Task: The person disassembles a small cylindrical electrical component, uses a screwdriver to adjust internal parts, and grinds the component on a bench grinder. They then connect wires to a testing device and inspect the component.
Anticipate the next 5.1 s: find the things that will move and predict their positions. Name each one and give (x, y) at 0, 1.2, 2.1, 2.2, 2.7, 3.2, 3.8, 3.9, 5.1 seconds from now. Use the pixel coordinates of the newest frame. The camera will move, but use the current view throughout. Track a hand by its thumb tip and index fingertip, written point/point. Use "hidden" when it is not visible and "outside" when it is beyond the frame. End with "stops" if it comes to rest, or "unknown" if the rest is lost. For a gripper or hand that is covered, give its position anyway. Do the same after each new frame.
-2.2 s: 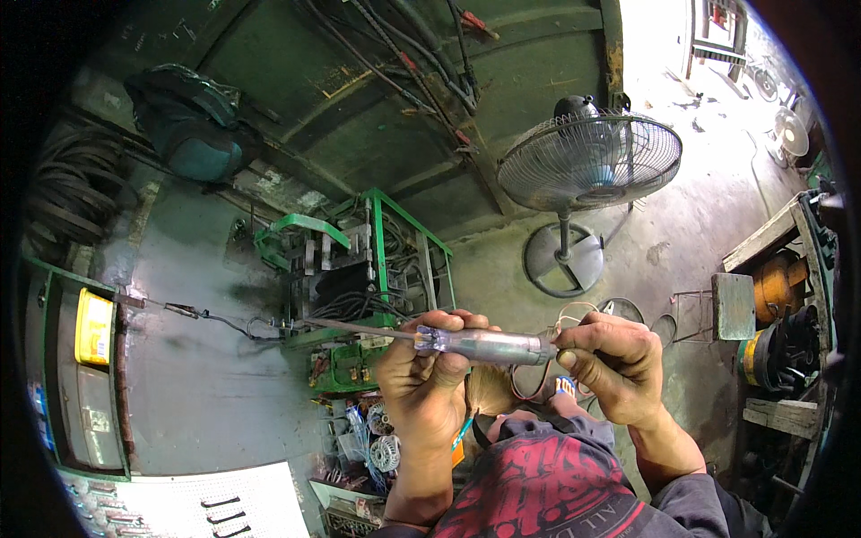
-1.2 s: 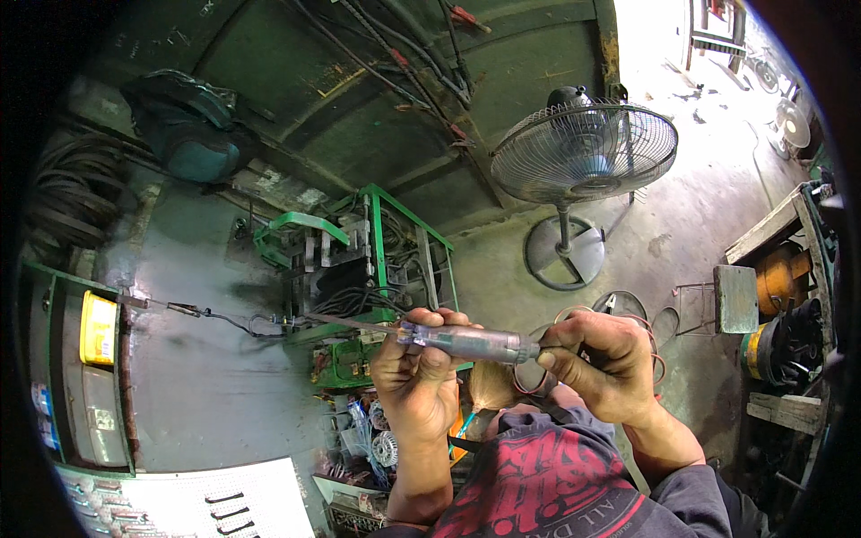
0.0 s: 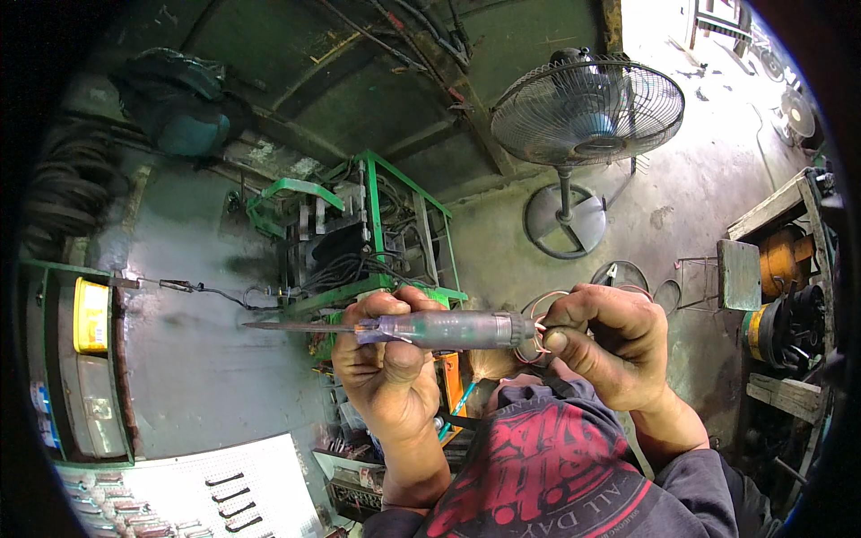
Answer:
clear-handled circuit tester probe with wire: (420, 330) (406, 336) (415, 351) (417, 350) (439, 339) (432, 395) (446, 435) (475, 442) (589, 462)
left hand: (391, 364)/(387, 298) (409, 364)/(398, 302) (410, 383)/(402, 321) (412, 384)/(405, 321) (416, 378)/(437, 307) (340, 383)/(366, 317) (339, 391)/(360, 367) (359, 393)/(382, 371) (496, 411)/(526, 387)
right hand: (550, 335)/(554, 340) (542, 331)/(537, 350) (541, 364)/(536, 379) (543, 365)/(538, 380) (554, 385)/(546, 386) (473, 442)/(499, 406) (491, 484)/(523, 450) (510, 494)/(548, 456) (591, 516)/(629, 474)

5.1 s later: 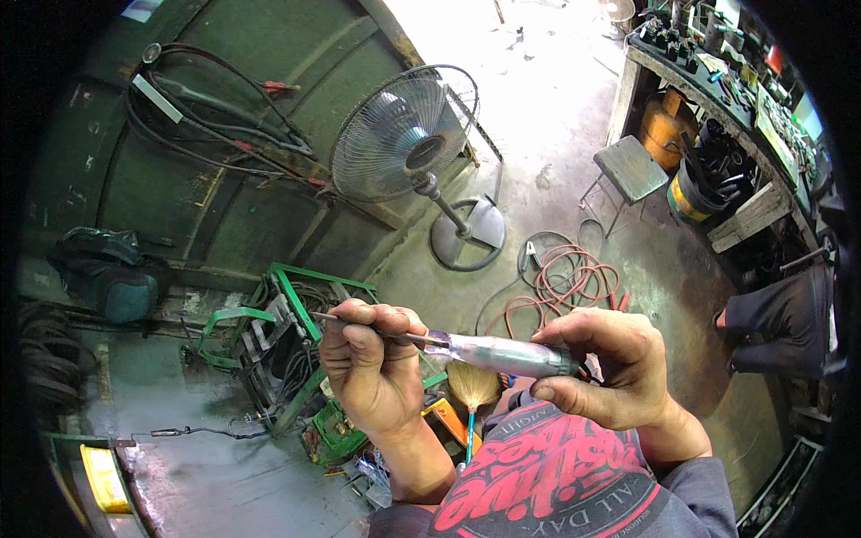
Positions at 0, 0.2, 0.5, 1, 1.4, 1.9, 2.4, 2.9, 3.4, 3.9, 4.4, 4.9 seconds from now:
clear-handled circuit tester probe with wire: (465, 347) (457, 351) (439, 364) (423, 371) (424, 362) (439, 348) (451, 348) (448, 331) (459, 305) (586, 217) (661, 139) (674, 50)
left hand: (348, 338)/(356, 309) (342, 345)/(348, 313) (329, 364)/(336, 327) (320, 372)/(324, 338) (320, 356)/(328, 325) (330, 329)/(345, 302) (345, 343)/(353, 309) (406, 342)/(384, 262) (486, 326)/(463, 257) (610, 229)/(602, 204) (681, 154)/(677, 139) (679, 50)/(683, 45)
right hand: (533, 404)/(543, 347) (525, 407)/(536, 349) (509, 413)/(519, 354) (497, 407)/(501, 358) (495, 407)/(502, 355) (510, 400)/(518, 350) (518, 395)/(529, 337) (512, 379)/(521, 331) (522, 351)/(516, 330) (612, 272)/(602, 283) (675, 192)/(681, 186) (682, 72)/(687, 76)

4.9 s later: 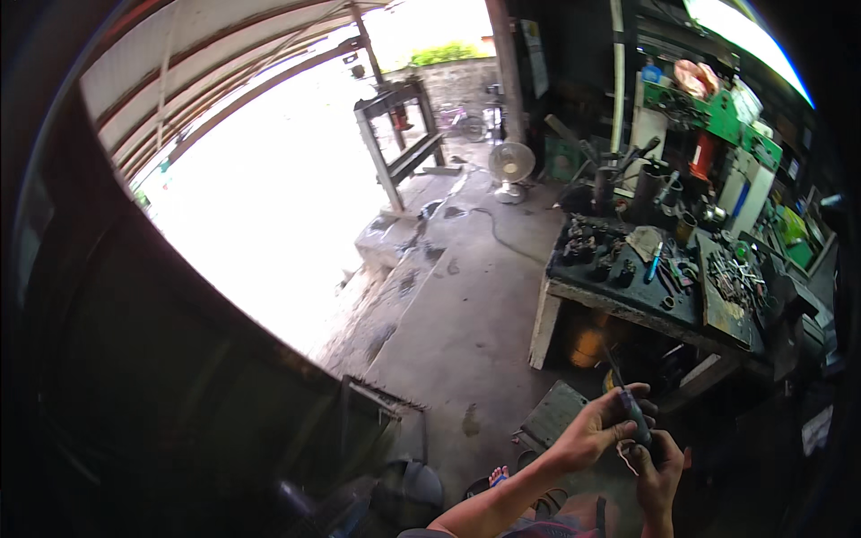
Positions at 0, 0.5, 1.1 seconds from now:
clear-handled circuit tester probe with wire: (630, 402) (638, 299) (674, 245)
left hand: (638, 426)/(644, 391) (659, 305)/(646, 293) (693, 251)/(680, 240)
right hand: (634, 447)/(639, 438) (655, 334)/(664, 318) (692, 263)/(695, 245)

